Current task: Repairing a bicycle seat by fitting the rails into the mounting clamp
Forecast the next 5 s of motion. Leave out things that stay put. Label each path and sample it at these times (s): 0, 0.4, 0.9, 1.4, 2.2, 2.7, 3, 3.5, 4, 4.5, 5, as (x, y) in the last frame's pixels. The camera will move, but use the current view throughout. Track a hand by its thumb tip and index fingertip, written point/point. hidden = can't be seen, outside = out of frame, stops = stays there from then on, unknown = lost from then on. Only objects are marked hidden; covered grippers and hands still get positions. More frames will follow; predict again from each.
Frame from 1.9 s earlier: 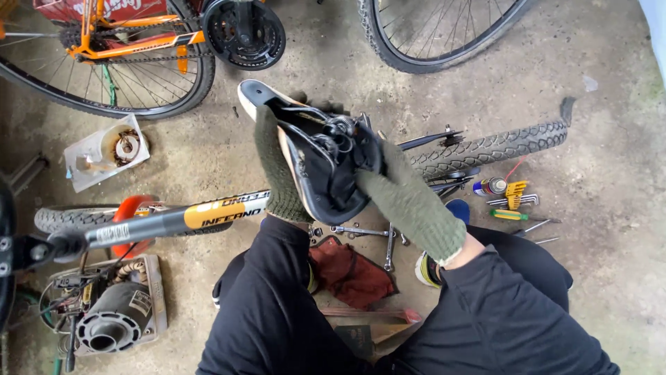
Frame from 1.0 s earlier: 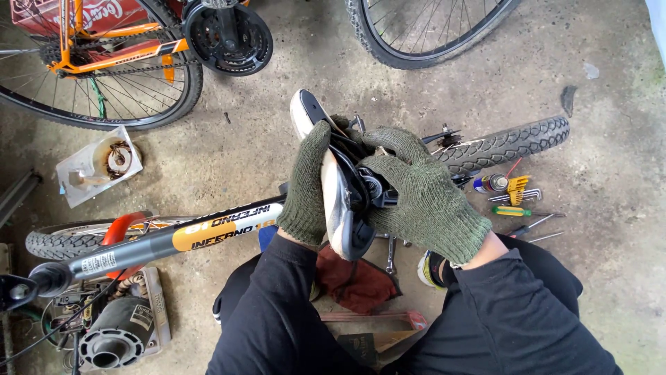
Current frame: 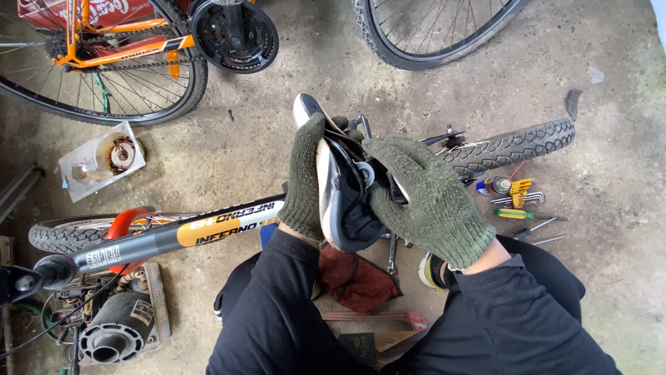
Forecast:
black and white bicycle saddle: (341, 179) (342, 180) (348, 182) (346, 181) (346, 182) (348, 183) (347, 185) (353, 188) (351, 186) (328, 189) (334, 191)
black metal seat clamp: (373, 174) (370, 171) (377, 171) (375, 165) (374, 165) (375, 165) (373, 166) (384, 172) (383, 172) (353, 185) (370, 193)
left hand: (321, 145)/(346, 123) (320, 146)/(345, 128) (315, 166)/(333, 156) (332, 135)/(360, 125) (327, 131)/(356, 127) (313, 140)/(343, 122) (336, 148)/(350, 133) (336, 144)/(360, 132) (332, 142)/(359, 126) (300, 158)/(333, 127) (318, 159)/(350, 129)
right hand: (378, 194)/(367, 148) (350, 195)/(357, 150) (381, 197)/(371, 147) (385, 187)/(379, 143) (378, 176)/(381, 147) (384, 186)/(379, 150) (387, 184)/(380, 151) (393, 189)/(384, 152) (391, 188)/(383, 153) (376, 217)/(383, 159) (372, 215)/(375, 176)

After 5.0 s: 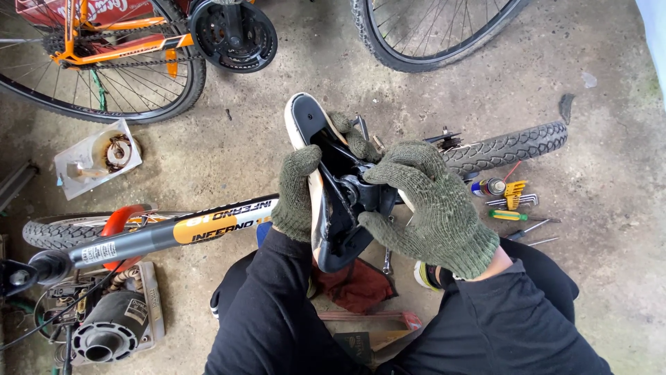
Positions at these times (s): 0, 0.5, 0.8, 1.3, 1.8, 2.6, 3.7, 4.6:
black metal seat clamp: (366, 190) (363, 184) (359, 181) (363, 179) (358, 181) (356, 178) (368, 187) (370, 186)
left hand: (315, 156)/(346, 126) (310, 170)/(322, 144) (314, 169)/(313, 157) (312, 151)/(336, 120) (311, 150)/(341, 126) (316, 171)/(332, 157) (329, 143)/(357, 122) (333, 141)/(363, 127)
right hand: (368, 212)/(372, 173) (367, 216)/(372, 189) (371, 209)/(370, 190) (378, 206)/(381, 181) (371, 208)/(376, 176) (364, 211)/(362, 159) (363, 205)/(359, 159) (372, 208)/(360, 164)

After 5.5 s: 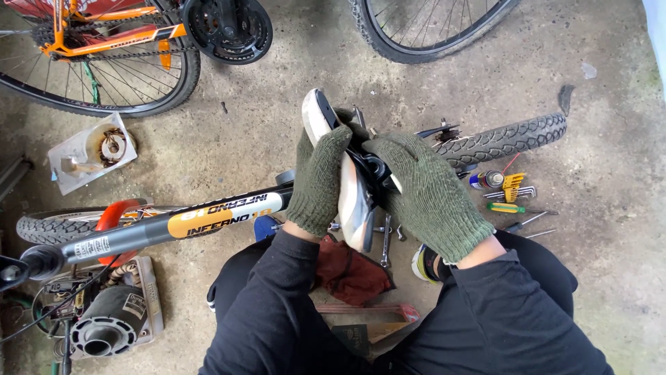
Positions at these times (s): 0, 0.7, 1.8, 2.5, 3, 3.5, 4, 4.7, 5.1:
black and white bicycle saddle: (348, 175) (351, 172) (333, 171) (330, 173) (329, 176) (332, 175) (337, 174) (341, 181) (363, 152)
black metal seat clamp: (375, 167) (376, 154) (365, 160) (366, 167) (365, 170) (367, 167) (369, 162) (355, 176) (359, 159)
left hand: (342, 137)/(354, 122) (339, 138)/(339, 122) (303, 144)/(329, 105) (302, 154)/(310, 138) (298, 158)/(308, 149) (307, 157)/(312, 136) (313, 150)/(326, 116) (306, 123)/(344, 92) (338, 124)/(319, 88)
right hand: (394, 188)/(370, 144) (401, 163)/(384, 134) (374, 188)/(378, 167) (378, 195)/(383, 173) (377, 200)/(382, 180) (380, 199)/(387, 179) (385, 189)/(391, 158) (370, 210)/(373, 146) (382, 169)/(400, 130)

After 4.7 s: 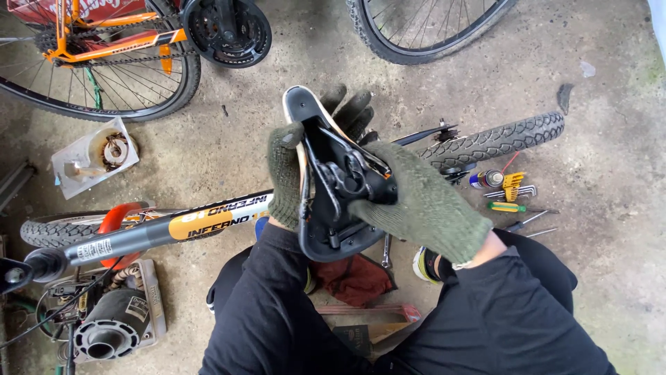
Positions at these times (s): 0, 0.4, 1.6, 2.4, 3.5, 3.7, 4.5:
black and white bicycle saddle: (335, 182) (357, 153) (368, 144) (369, 142) (372, 145) stops
black metal seat clamp: (349, 177) (353, 160) (355, 163) (353, 161) (355, 160) (355, 161) (352, 154)
left hand: (299, 125)/(337, 93) (331, 126)/(312, 89) (383, 182)/(356, 107) (381, 187)/(355, 111) (378, 181)/(360, 116) (379, 173)/(358, 115) (380, 168)/(354, 106)
right hand: (365, 211)/(367, 147) (377, 170)/(394, 131) (391, 170)/(402, 129) (394, 169)/(400, 125) (399, 175)/(398, 128) (389, 165)/(399, 129) (394, 166)/(410, 125)

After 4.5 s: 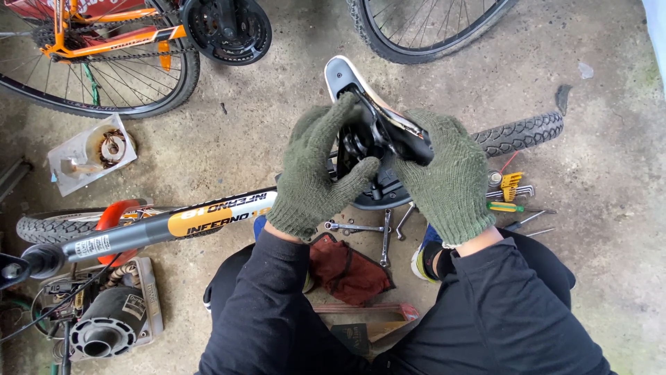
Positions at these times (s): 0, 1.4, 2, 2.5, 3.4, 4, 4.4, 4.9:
black and white bicycle saddle: (375, 141) (335, 159) (333, 159) (333, 161) (331, 159) (334, 160) (336, 159) (340, 170)
black metal seat clamp: (354, 148) (349, 137) (356, 143) (364, 151) (365, 160) (369, 162) (371, 152) (383, 155)
left hand: (381, 162)/(356, 100) (306, 180)/(301, 154) (304, 165)/(309, 140) (309, 123)/(327, 100) (302, 120)/(331, 100) (300, 153)/(319, 142) (298, 164)/(317, 156) (300, 179)/(319, 173)
right hand: (395, 161)/(412, 120) (359, 178)/(356, 153) (369, 176)/(366, 152) (368, 181)/(370, 154) (366, 186)/(361, 166) (366, 185)/(366, 164) (371, 162)/(381, 149) (405, 162)/(398, 159)

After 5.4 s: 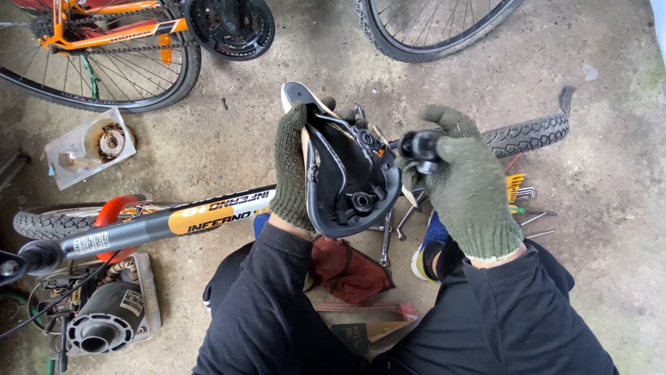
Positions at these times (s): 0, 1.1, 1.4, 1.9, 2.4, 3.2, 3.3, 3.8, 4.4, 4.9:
black and white bicycle saddle: (343, 167) (340, 163) (340, 162) (347, 169) (349, 170) (350, 170) (347, 167) (356, 201) (362, 316) (363, 324)
black metal seat clamp: (420, 149) hidden hidden (395, 180) (395, 187) (388, 189) (386, 188) hidden hidden (378, 293)
left hand: (308, 182)/(327, 180) (316, 169)/(333, 172) (315, 164)/(332, 169) (327, 105)/(355, 118) (335, 103)/(359, 118) (331, 127)/(359, 109) (324, 125)/(355, 107) (286, 137)/(297, 98) (363, 281)/(365, 256) (369, 303)/(367, 277)
right hand: (435, 143)/(425, 118) (371, 185)/(375, 176) (365, 193)/(372, 165) (365, 180)/(378, 166) (374, 183)/(378, 171) (367, 190)/(376, 174) (368, 188)/(378, 167) (382, 204)/(389, 192) (378, 317)/(371, 302) (383, 328)/(373, 315)

